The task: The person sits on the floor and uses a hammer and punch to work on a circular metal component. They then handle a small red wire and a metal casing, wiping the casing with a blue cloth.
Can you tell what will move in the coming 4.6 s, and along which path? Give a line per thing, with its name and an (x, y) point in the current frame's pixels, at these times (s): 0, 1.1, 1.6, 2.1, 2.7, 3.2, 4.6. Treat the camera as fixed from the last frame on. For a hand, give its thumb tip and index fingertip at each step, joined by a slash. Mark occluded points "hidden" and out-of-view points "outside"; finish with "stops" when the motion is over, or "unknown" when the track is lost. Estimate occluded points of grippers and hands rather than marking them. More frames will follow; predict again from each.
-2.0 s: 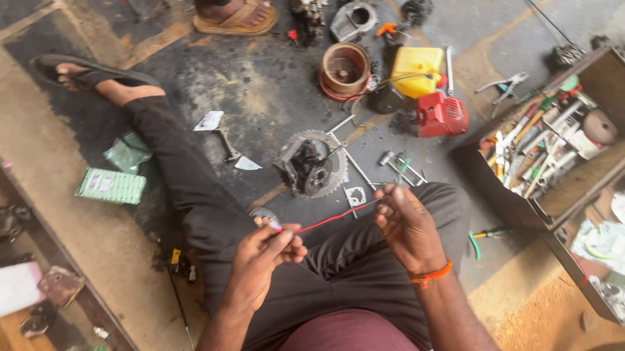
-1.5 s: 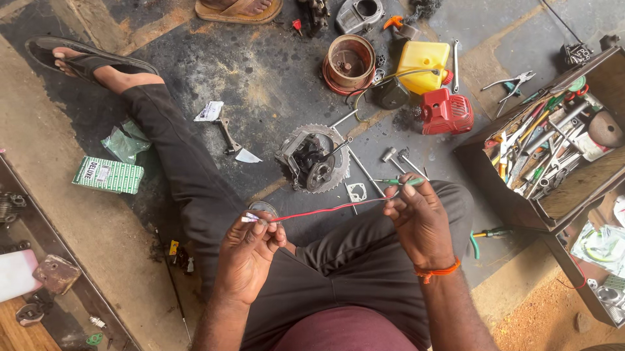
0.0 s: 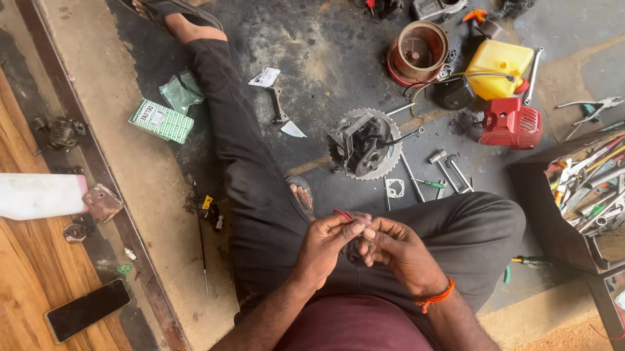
small red wire: (344, 214) (340, 197) (346, 213) (333, 197) (369, 228) (367, 224) (358, 227)
left hand: (357, 227)/(366, 222) (363, 243)/(366, 227) (364, 241)/(363, 234) (353, 234)/(351, 230) (356, 236)/(356, 236) (361, 228)/(364, 212) (356, 212)/(363, 208)
right hand: (371, 231)/(366, 238) (372, 238)/(365, 238) (376, 241)/(370, 251) (395, 244)/(387, 249) (404, 244)/(401, 220) (376, 232)/(368, 237) (377, 219)/(372, 210)

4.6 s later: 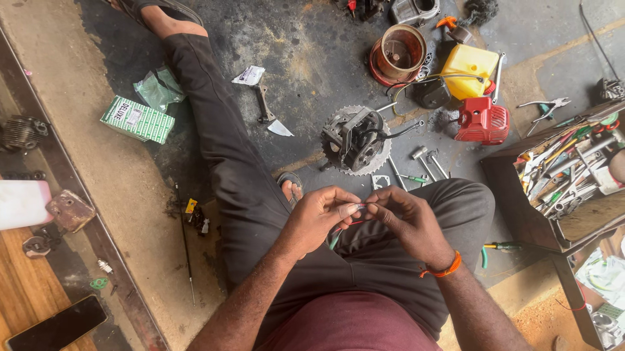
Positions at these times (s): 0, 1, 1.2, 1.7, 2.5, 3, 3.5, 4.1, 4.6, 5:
small red wire: (355, 220) (364, 190) hidden hidden hidden hidden hidden hidden hidden hidden
left hand: (354, 206)/(359, 202) (357, 178)/(366, 181) (353, 168)/(350, 158) (367, 149)/(353, 126) (364, 145)/(352, 128) (362, 135)/(350, 126) (366, 137)/(350, 125) (359, 135)/(348, 126) (362, 141)/(351, 129) (359, 140)/(347, 124)
right hand: (375, 212)/(369, 204) (366, 183)/(364, 174) (382, 160)/(376, 152) (370, 135)/(364, 127) (369, 135)/(361, 127) (366, 142)/(359, 128) (366, 138)/(363, 128) (370, 139)/(365, 128) (369, 145)/(359, 134) (367, 146)/(357, 134)

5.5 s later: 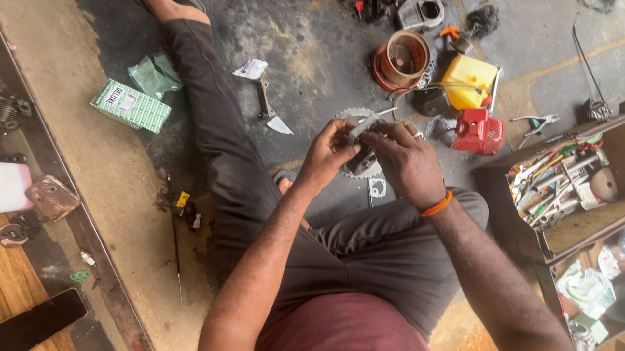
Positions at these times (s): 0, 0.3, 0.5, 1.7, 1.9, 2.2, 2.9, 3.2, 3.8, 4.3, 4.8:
small red wire: hidden hidden (365, 146) hidden hidden hidden hidden (385, 133) hidden hidden hidden
left hand: (359, 147)/(358, 125) (357, 151)/(358, 126) (358, 151)/(359, 126) (365, 135)/(352, 126) (368, 137)/(352, 126) (372, 149)/(356, 130) stops
right hand: (374, 151)/(365, 136) (375, 152)/(365, 137) (373, 153)/(363, 138) (375, 143)/(371, 131) (371, 143)/(371, 132) (371, 139)/(369, 130) (375, 134)/(377, 127) (400, 130)/(397, 117) (372, 143)/(368, 135) (376, 144)/(364, 135) (373, 146)/(361, 133)

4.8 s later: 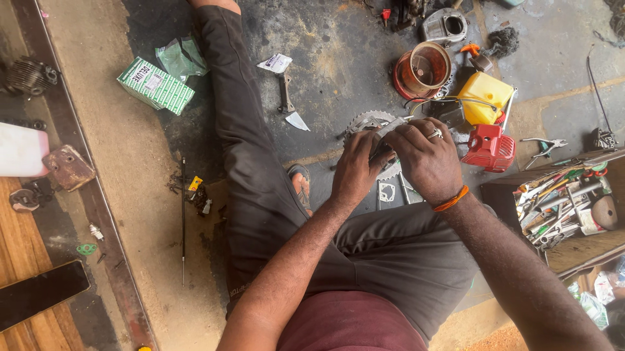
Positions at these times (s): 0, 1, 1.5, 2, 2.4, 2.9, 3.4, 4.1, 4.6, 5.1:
small red wire: hidden hidden hidden (416, 134) (416, 140) (406, 157) (417, 147) (417, 143) stops
left hand: (396, 156)/(378, 126) (392, 156)/(375, 133) (394, 155)/(376, 130) (358, 137)/(367, 125) (350, 124)/(353, 128) (411, 147)/(422, 132) (406, 148)/(418, 135) (405, 138)/(410, 123) (412, 143)/(416, 136) (412, 145)/(415, 135)
right hand: (397, 148)/(387, 135) (398, 141)/(403, 130) (393, 134)/(399, 131) (434, 144)/(430, 133) (431, 158)/(435, 149) (409, 171)/(414, 161) (418, 158)/(426, 152) (413, 157)/(418, 151) (414, 156)/(419, 149) (420, 150)/(426, 146)

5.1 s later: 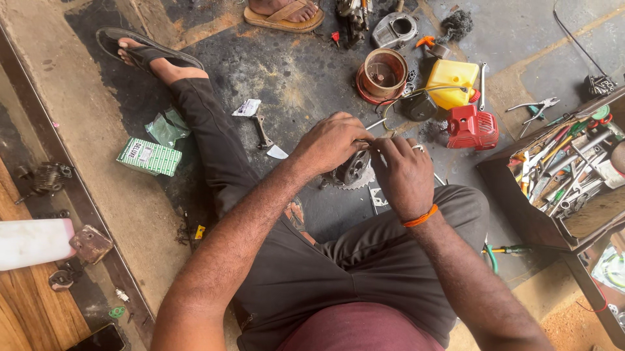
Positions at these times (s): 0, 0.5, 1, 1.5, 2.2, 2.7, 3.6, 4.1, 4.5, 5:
left hand: (368, 150)/(371, 139) (366, 154)/(372, 140) (366, 146)/(375, 141) (373, 145)/(377, 141) (376, 143)/(376, 140) (374, 153)/(379, 137) (367, 149)/(370, 138) (367, 150)/(372, 138) (296, 129)/(289, 116) (225, 199)/(200, 197)
right hand: (373, 153)/(376, 148) (376, 160)/(374, 148) (381, 168)/(376, 154) (382, 162)/(382, 153) (385, 156)/(388, 151) (384, 147)/(385, 139) (384, 149)/(384, 137) (388, 153)/(390, 132) (453, 204)/(482, 184) (442, 175)/(457, 164)

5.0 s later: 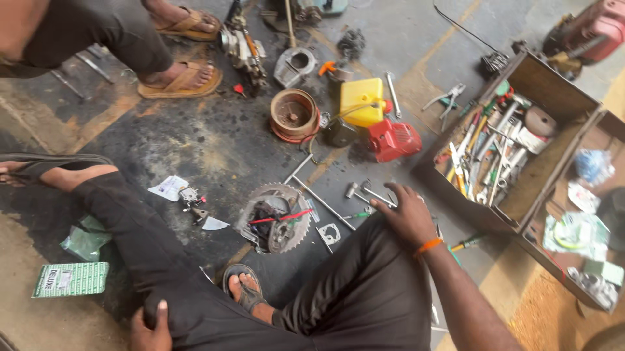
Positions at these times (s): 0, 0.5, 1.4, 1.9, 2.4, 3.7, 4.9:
silver metal casing: (294, 66) (294, 66) (318, 56) (368, 172) (277, 321) outside hidden
left hand: (168, 294)/(142, 300) (119, 180)/(89, 191) (71, 107)/(32, 120) (253, 266)/(202, 248) outside/(274, 276) outside unknown
right hand: (373, 203)/(385, 185) (296, 79)/(305, 60) (314, 53)/(323, 57) (379, 189)/(362, 194) outside (411, 219)/(406, 216) (429, 240)/(441, 219)

